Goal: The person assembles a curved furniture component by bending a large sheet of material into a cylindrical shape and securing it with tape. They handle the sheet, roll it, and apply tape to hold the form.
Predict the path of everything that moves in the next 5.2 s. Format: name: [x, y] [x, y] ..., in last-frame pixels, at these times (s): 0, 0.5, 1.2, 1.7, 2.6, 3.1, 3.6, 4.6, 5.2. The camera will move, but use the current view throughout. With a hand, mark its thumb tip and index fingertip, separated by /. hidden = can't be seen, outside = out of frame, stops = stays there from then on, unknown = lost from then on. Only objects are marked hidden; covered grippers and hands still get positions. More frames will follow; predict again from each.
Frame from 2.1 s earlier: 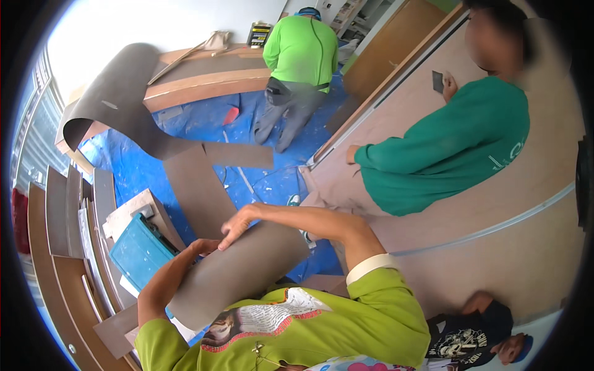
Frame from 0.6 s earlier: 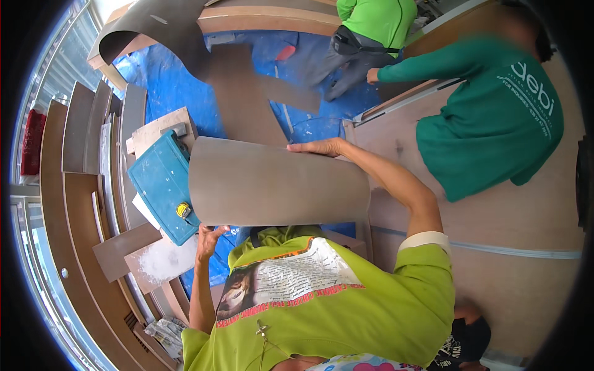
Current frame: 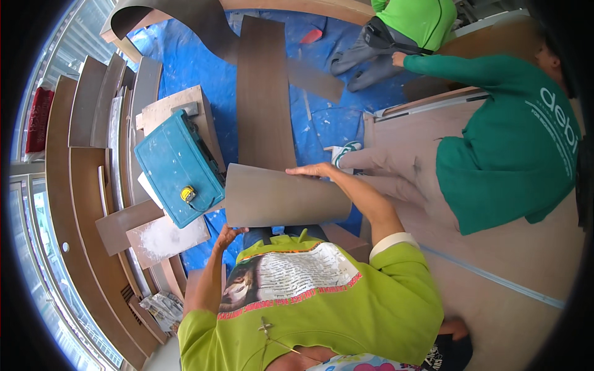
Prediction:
rolled brown laminate sheet: [286, 198] [283, 203] [292, 196] [280, 192] [272, 191] [275, 189] [278, 181] [277, 183] [272, 174]
roll of masking tape: [393, 243] [384, 237] [382, 207] [396, 188] [336, 251] [388, 207] [391, 184] [370, 175] [372, 174]
left hand: [247, 230]/[247, 222] [221, 202]/[218, 191] [287, 200]/[277, 185] [279, 187]/[278, 189] [260, 181]/[261, 187] [269, 184]/[265, 180] [273, 173]/[272, 178] [250, 193]/[245, 190] [249, 172]/[247, 176]
right hand: [286, 173]/[291, 180] [284, 184]/[286, 192] [285, 185]/[287, 192] [283, 154]/[280, 159] [300, 168]/[299, 172] [278, 170]/[280, 182] [285, 168]/[281, 172] [280, 169]/[284, 184] [274, 163]/[277, 173]

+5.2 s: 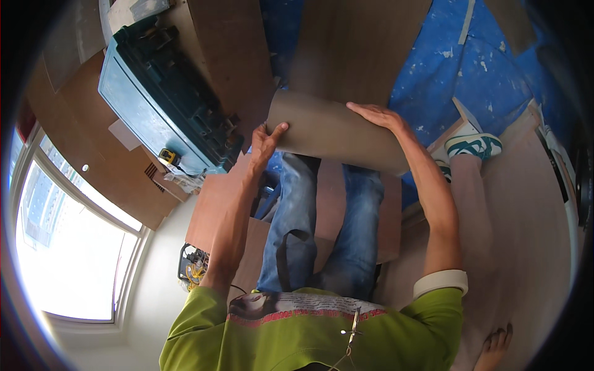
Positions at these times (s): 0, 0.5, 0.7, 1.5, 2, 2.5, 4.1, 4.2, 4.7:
rolled brown laminate sheet: [334, 132] [330, 133] [335, 127] [340, 110] [343, 105] [346, 90] [360, 55] [357, 49] [361, 30]
roll of masking tape: [441, 281] [424, 269] [420, 273] [422, 261] [423, 256] [432, 255] [422, 245] [433, 248] [415, 245]
left hand: [286, 125]/[286, 123] [283, 133]/[280, 123] [288, 116]/[285, 110] [301, 97]/[296, 99] [303, 97]/[297, 93] [304, 82]/[297, 83] [315, 39]/[308, 39] [313, 51]/[304, 46] [317, 23]/[310, 23]
right hand: [349, 110]/[353, 115] [344, 112]/[350, 109] [346, 107]/[354, 107] [350, 93]/[359, 98] [349, 106]/[357, 89] [342, 101]/[351, 72] [366, 78]/[374, 48] [368, 69]/[372, 37] [411, 39]/[434, 39]

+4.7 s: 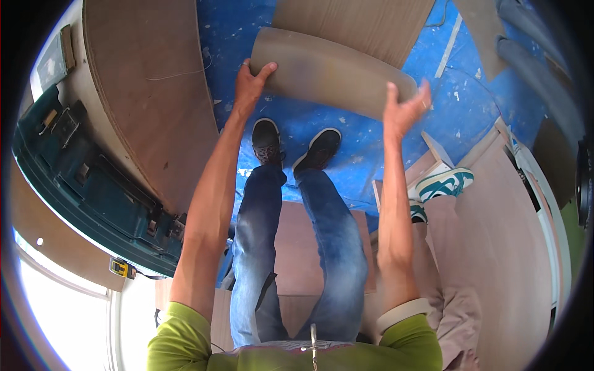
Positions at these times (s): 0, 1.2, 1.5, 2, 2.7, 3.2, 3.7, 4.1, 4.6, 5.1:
rolled brown laminate sheet: [331, 72] [335, 75] [341, 73] [331, 90] [332, 98] [337, 83] [344, 69] [326, 111] [338, 90] [347, 73]
roll of masking tape: [404, 313] [407, 310] [399, 313] [398, 308] [401, 310] [404, 304] [400, 304] [391, 305] [395, 306] [394, 310]
left hand: [275, 64]/[265, 61] [272, 57]/[264, 59] [278, 46]/[270, 51] [265, 93]/[259, 87] [276, 62]/[265, 64] [271, 74]/[263, 71] [278, 67]/[273, 64] [273, 88]/[263, 89] [279, 76]/[269, 74] [284, 62]/[274, 60]
right hand: [393, 84]/[419, 82] [407, 94]/[398, 95] [397, 114]/[393, 112] [396, 97]/[390, 101] [396, 117]/[389, 119] [410, 98]/[402, 98] [413, 94]/[407, 95] [392, 124]/[384, 125] [407, 105]/[400, 106] [411, 106]/[403, 106]

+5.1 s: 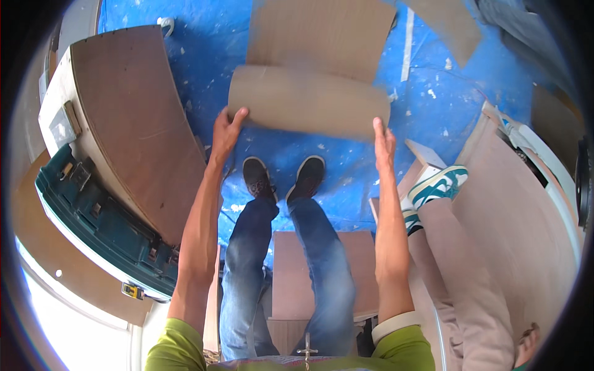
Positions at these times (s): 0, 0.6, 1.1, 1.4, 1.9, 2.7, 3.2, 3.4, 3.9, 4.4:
rolled brown laminate sheet: [309, 102] [309, 126] [316, 102] [318, 91] [324, 77] [308, 98] [307, 114] [303, 124] [302, 173] [147, 288]
roll of masking tape: [396, 325] [398, 323] [400, 321] [403, 319] [407, 318] [421, 286] [419, 309] [404, 312] [402, 340] [434, 342]
left hand: [248, 106]/[244, 104] [259, 92]/[250, 97] [255, 76]/[250, 79] [257, 73]/[247, 73] [261, 45]/[249, 50] [255, 84]/[247, 86] [245, 95]/[250, 100] [256, 83]/[258, 96] [274, 181]/[274, 169] [171, 319]/[151, 284]
right hand: [379, 118]/[374, 120] [375, 134]/[372, 133] [386, 123]/[383, 118] [391, 101]/[387, 102] [379, 111]/[380, 111] [308, 70]/[333, 46] [301, 137]/[323, 91] [296, 148]/[315, 107] [323, 209]/[341, 181] [364, 261]/[385, 240]

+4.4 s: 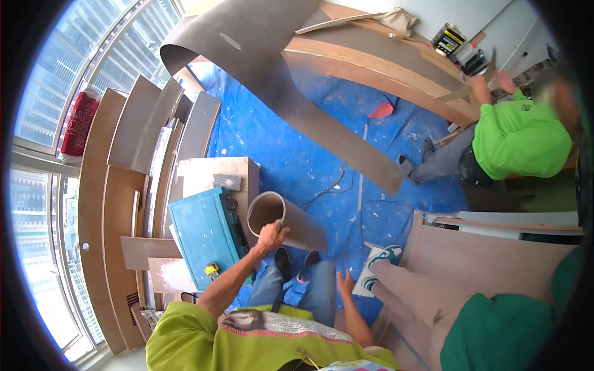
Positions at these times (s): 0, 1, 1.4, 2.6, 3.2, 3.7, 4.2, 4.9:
rolled brown laminate sheet: [286, 223] [313, 80] [335, 25] outside [352, 5] [344, 17] [349, 22] [350, 23]
roll of masking tape: [385, 301] [413, 246] [386, 222] [414, 58] [389, 25] outside hidden hidden
left hand: [289, 230]/[280, 229] [310, 79]/[301, 82] [331, 22]/[323, 24] [353, 7]/[348, 6] [354, 20]/[355, 19] [369, 23]/[368, 23] [365, 28]/[364, 28] [369, 27]/[369, 27]
right hand: [336, 272]/[346, 268] [369, 132]/[371, 133] [382, 96]/[384, 101] outside [358, 2]/outside outside outside outside

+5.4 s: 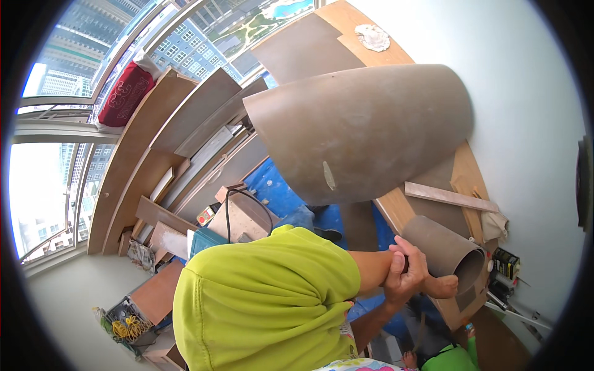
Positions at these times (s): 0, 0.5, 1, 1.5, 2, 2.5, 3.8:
rolled brown laminate sheet: [444, 253] [443, 250] [455, 261] [451, 263] [463, 271] [442, 284] [458, 261]
roll of masking tape: hidden [365, 369] [307, 364] [288, 352] [287, 338] outside hidden
left hand: [442, 286]/[443, 285] [439, 287]/[440, 286] [432, 297]/[439, 287] [443, 286]/[448, 277] outside outside [402, 331]/[396, 357]
right hand: [398, 253]/[401, 238] [410, 272]/[422, 261] [456, 284]/[445, 279] [455, 272]/[446, 269] [455, 282]/[450, 275] [438, 291]/[434, 284] [456, 281]/[450, 274]

